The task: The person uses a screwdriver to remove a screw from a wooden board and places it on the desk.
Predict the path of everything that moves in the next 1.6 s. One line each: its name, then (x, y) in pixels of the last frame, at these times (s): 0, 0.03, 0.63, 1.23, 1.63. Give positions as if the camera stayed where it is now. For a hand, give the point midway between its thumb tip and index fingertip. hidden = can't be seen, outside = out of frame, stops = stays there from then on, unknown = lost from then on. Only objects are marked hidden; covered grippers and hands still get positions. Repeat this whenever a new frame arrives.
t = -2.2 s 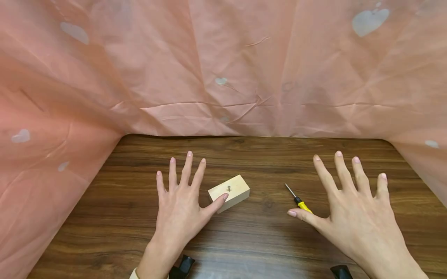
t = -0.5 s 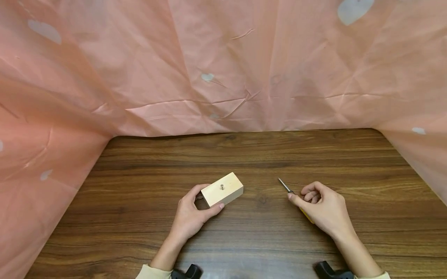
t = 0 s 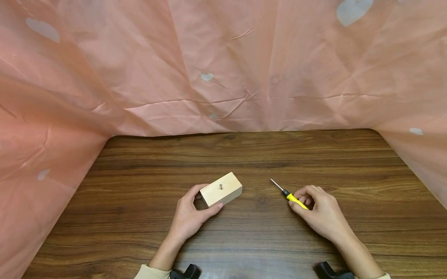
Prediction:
yellow-handled screwdriver: (293, 199) (293, 198) (299, 192) (286, 171) (254, 162)
right hand: (296, 201) (295, 199) (298, 191) (285, 170) (255, 162)

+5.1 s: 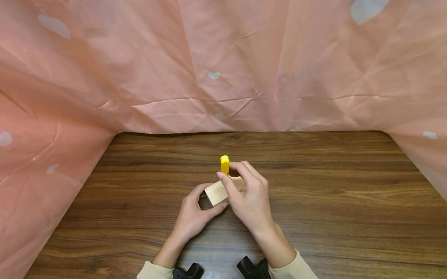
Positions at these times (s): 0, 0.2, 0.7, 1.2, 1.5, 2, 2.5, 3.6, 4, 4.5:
yellow-handled screwdriver: (225, 167) (224, 167) (226, 165) (229, 164) (234, 163) (231, 164) stops
right hand: (224, 170) (223, 170) (227, 167) (229, 166) (233, 166) (229, 167) stops

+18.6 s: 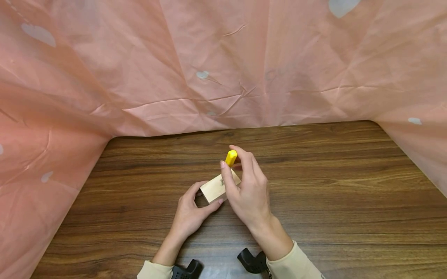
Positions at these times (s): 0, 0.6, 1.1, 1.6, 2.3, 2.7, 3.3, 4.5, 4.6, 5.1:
right hand: (231, 155) (235, 156) (228, 156) (230, 156) (224, 164) (222, 162) (226, 163) (227, 159) stops

